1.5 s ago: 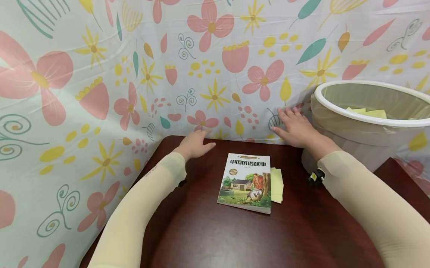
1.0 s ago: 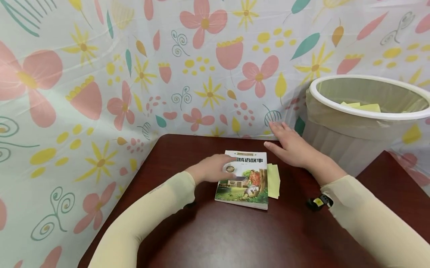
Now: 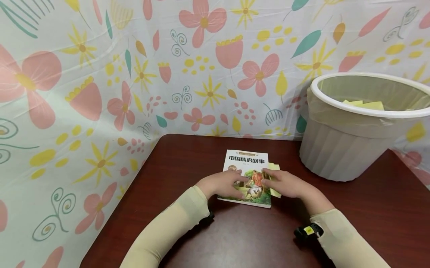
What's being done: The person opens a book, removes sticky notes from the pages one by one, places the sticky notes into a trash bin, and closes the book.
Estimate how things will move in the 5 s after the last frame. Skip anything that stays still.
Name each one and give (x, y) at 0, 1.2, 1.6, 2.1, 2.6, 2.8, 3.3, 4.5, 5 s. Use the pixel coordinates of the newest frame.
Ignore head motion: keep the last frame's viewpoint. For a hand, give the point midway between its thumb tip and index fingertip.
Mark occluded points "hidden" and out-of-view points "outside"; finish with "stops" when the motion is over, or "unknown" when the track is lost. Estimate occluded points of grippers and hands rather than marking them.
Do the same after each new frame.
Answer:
illustrated paperback book: (246, 177) (249, 176) (249, 175) (249, 174) (247, 174) (245, 174) (242, 175) (228, 170) (228, 172)
left hand: (255, 189) (258, 189) (259, 187) (263, 183) (261, 172) (258, 166) (245, 151) (201, 142) (199, 148)
right hand: (268, 175) (275, 168) (277, 165) (278, 161) (274, 150) (267, 148) (248, 145) (209, 173) (208, 184)

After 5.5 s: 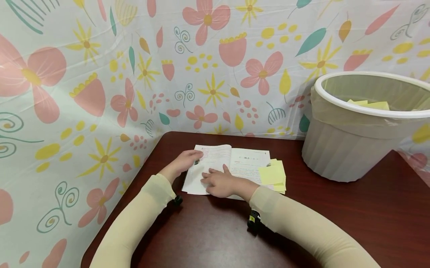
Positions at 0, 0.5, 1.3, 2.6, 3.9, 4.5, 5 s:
left hand: (210, 153) (215, 158) (229, 155) (265, 161) stops
right hand: (211, 184) (214, 182) (254, 176) (275, 166) (279, 169) stops

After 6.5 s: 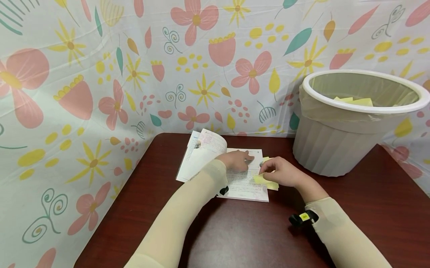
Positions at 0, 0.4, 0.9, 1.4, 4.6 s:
yellow sticky note: (263, 179) (263, 180) (260, 183) (274, 171) hidden
right hand: (269, 176) (270, 179) (269, 178) (278, 159) unknown

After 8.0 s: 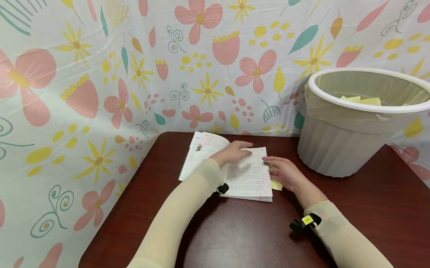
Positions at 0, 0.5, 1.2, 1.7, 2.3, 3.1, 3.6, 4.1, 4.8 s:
left hand: (259, 148) (248, 151) (229, 167) (217, 169) (206, 167) (199, 164) (211, 163) (231, 144) (252, 138)
right hand: (272, 159) (273, 158) (265, 139) (245, 139) (222, 160) (218, 180) (220, 182) (227, 181) (260, 169)

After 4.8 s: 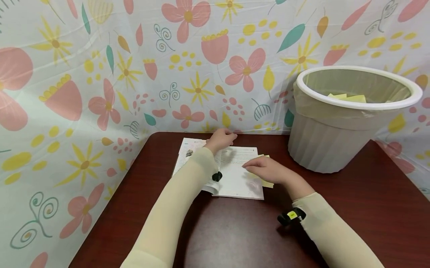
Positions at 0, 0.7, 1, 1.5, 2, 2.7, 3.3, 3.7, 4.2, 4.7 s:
yellow sticky note: (259, 169) (259, 169) (259, 169) (259, 169) (258, 169) (259, 170) (259, 171) (257, 173) (252, 175) (265, 160)
left hand: (243, 136) (256, 155) (254, 159) stops
right hand: (251, 168) (268, 164) (269, 161) (272, 161) (271, 162) (270, 165) (267, 166) (264, 170) (261, 168) (271, 147)

